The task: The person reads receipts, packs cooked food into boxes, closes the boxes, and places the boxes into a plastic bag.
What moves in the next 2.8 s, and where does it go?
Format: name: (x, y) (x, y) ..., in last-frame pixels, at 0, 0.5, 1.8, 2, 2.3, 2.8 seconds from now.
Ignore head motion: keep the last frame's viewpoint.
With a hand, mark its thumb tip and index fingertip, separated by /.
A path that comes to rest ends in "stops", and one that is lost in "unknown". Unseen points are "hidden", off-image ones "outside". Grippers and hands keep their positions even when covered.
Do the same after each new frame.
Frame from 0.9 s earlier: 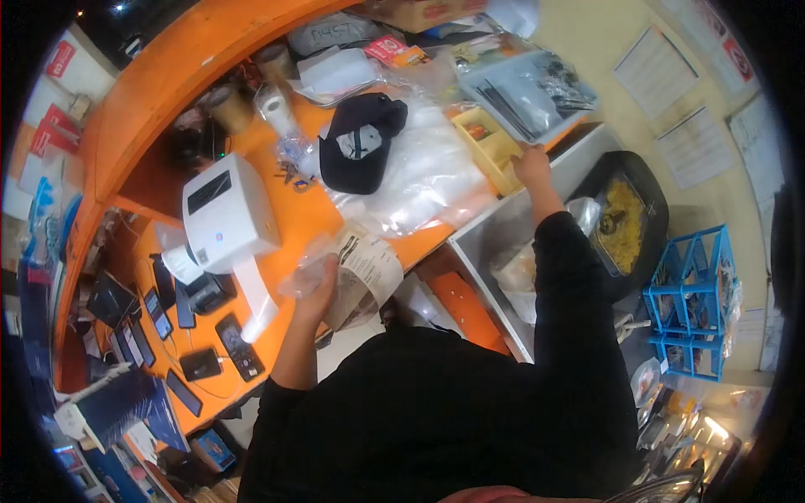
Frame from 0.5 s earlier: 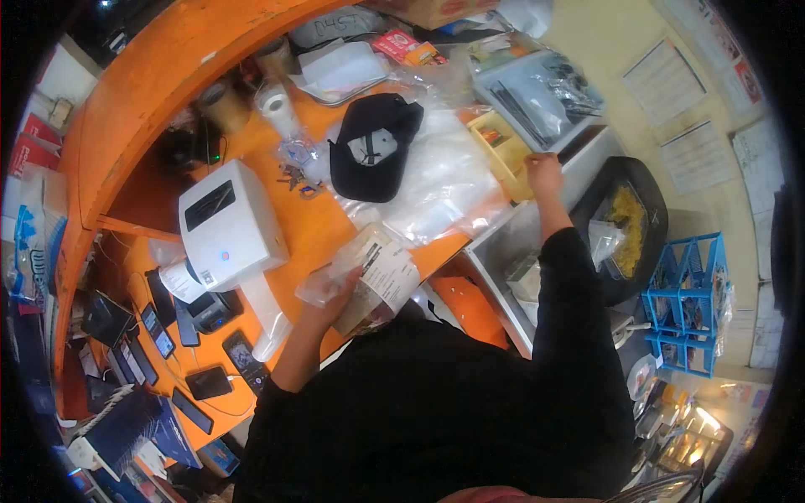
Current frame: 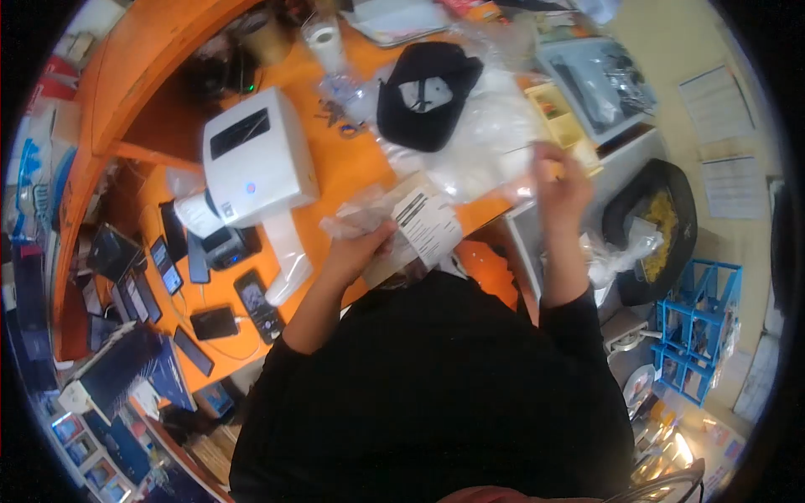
clear plastic bag with food box and receipt: (402, 229) (394, 222) (404, 242) (404, 243) (405, 241) (421, 232)
thin toothpick: (519, 148) hidden (399, 224) (399, 224) hidden hidden
left hand: (388, 223)/(389, 224) (391, 231)/(386, 229) (396, 233)/(395, 229) (397, 235)/(396, 232) (395, 232)/(395, 229) (401, 250)/(406, 225)
right hand: (542, 158)/(542, 153) (406, 246)/(404, 230) (409, 224)/(405, 220) (409, 227)/(405, 223) (408, 233)/(408, 228) (523, 209)/(529, 197)

